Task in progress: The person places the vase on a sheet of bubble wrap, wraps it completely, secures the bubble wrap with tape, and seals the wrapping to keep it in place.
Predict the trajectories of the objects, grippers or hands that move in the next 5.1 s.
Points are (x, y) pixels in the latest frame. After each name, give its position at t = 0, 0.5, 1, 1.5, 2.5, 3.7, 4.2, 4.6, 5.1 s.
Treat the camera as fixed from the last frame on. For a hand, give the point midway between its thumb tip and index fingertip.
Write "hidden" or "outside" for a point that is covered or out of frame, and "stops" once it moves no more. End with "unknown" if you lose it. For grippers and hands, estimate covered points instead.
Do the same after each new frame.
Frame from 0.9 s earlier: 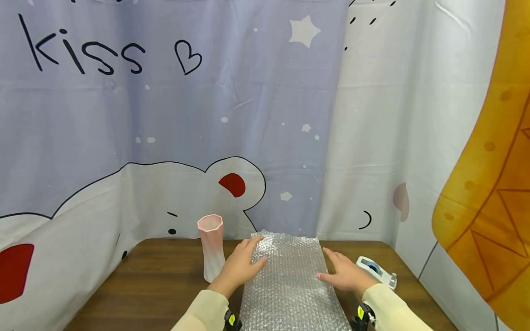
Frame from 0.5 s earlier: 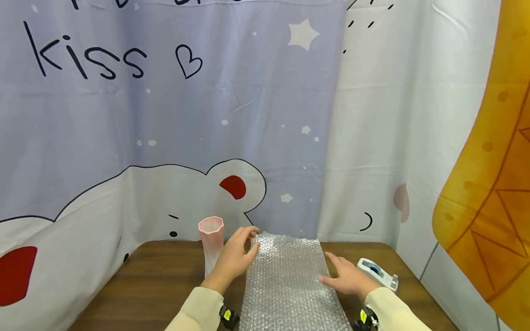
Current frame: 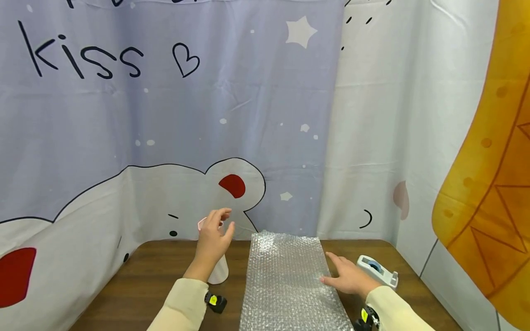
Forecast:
pink and white vase: (215, 252) (215, 252) (215, 251) (219, 253) (257, 259) (278, 263) stops
left hand: (234, 217) (217, 216) (216, 217) (221, 219) (249, 226) (267, 235) (265, 235) (263, 233) (258, 230)
right hand: (322, 264) (322, 265) (321, 267) (318, 267) (301, 260) (287, 272) (285, 275) (286, 278) (290, 276)

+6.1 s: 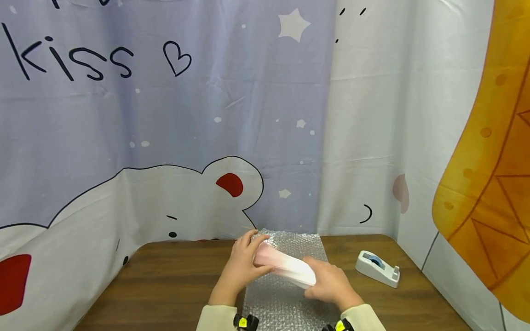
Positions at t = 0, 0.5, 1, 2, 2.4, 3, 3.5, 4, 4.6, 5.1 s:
pink and white vase: (284, 266) (289, 273) (291, 280) (292, 293) (292, 298) (292, 301) (292, 303) (292, 302) (292, 299) (291, 297)
left hand: (271, 251) (279, 267) (280, 280) (283, 293) (285, 308) (282, 313) (283, 314) (281, 311) (282, 307) (278, 299)
right hand: (303, 276) (305, 276) (307, 281) (307, 294) (303, 303) (304, 311) (308, 310) (304, 307) (301, 306) (305, 297)

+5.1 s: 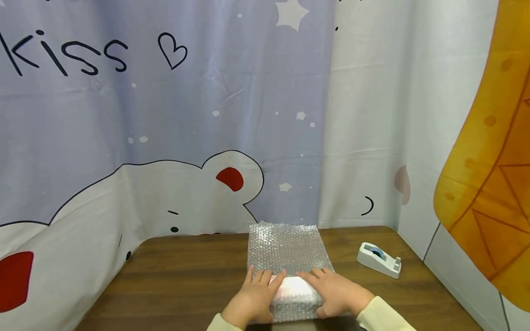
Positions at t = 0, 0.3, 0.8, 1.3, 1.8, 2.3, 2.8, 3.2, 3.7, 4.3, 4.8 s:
pink and white vase: (292, 291) (292, 289) (292, 288) (293, 287) (295, 287) (294, 284) (291, 275) (291, 272) stops
bubble wrap sheet: (290, 272) (290, 271) (290, 269) (290, 268) (290, 267) (289, 264) (288, 259) (288, 258) (288, 256) (283, 257) (282, 256)
left hand: (279, 293) (283, 289) (282, 281) (286, 274) (293, 287) (285, 284) (281, 274) (284, 267) (282, 269) (278, 269) (277, 269)
right hand: (306, 290) (306, 286) (304, 278) (304, 274) (302, 272) (302, 261) (301, 278) (303, 273) (301, 275) (301, 269) (302, 268)

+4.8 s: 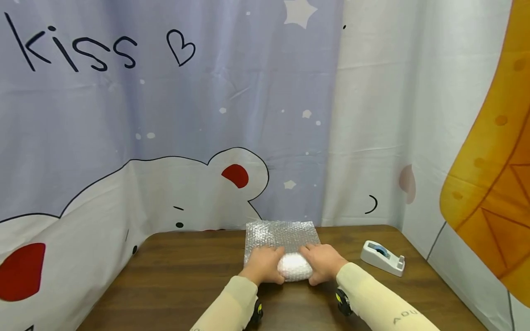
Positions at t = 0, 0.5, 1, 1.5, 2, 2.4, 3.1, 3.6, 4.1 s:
bubble wrap sheet: (287, 253) (289, 253) (287, 253) (286, 257) (287, 256) (288, 258) (289, 262) (284, 264) (285, 267)

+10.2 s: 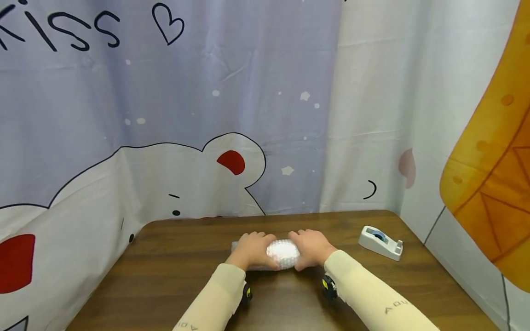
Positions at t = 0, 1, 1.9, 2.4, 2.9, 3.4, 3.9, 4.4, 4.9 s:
bubble wrap sheet: (282, 254) (282, 252) (280, 245) (288, 245) stops
left hand: (277, 253) (271, 248) (264, 243) stops
right hand: (294, 251) (294, 252) (292, 243) (348, 226) (391, 240) (390, 241) (393, 241) (392, 239) (401, 238)

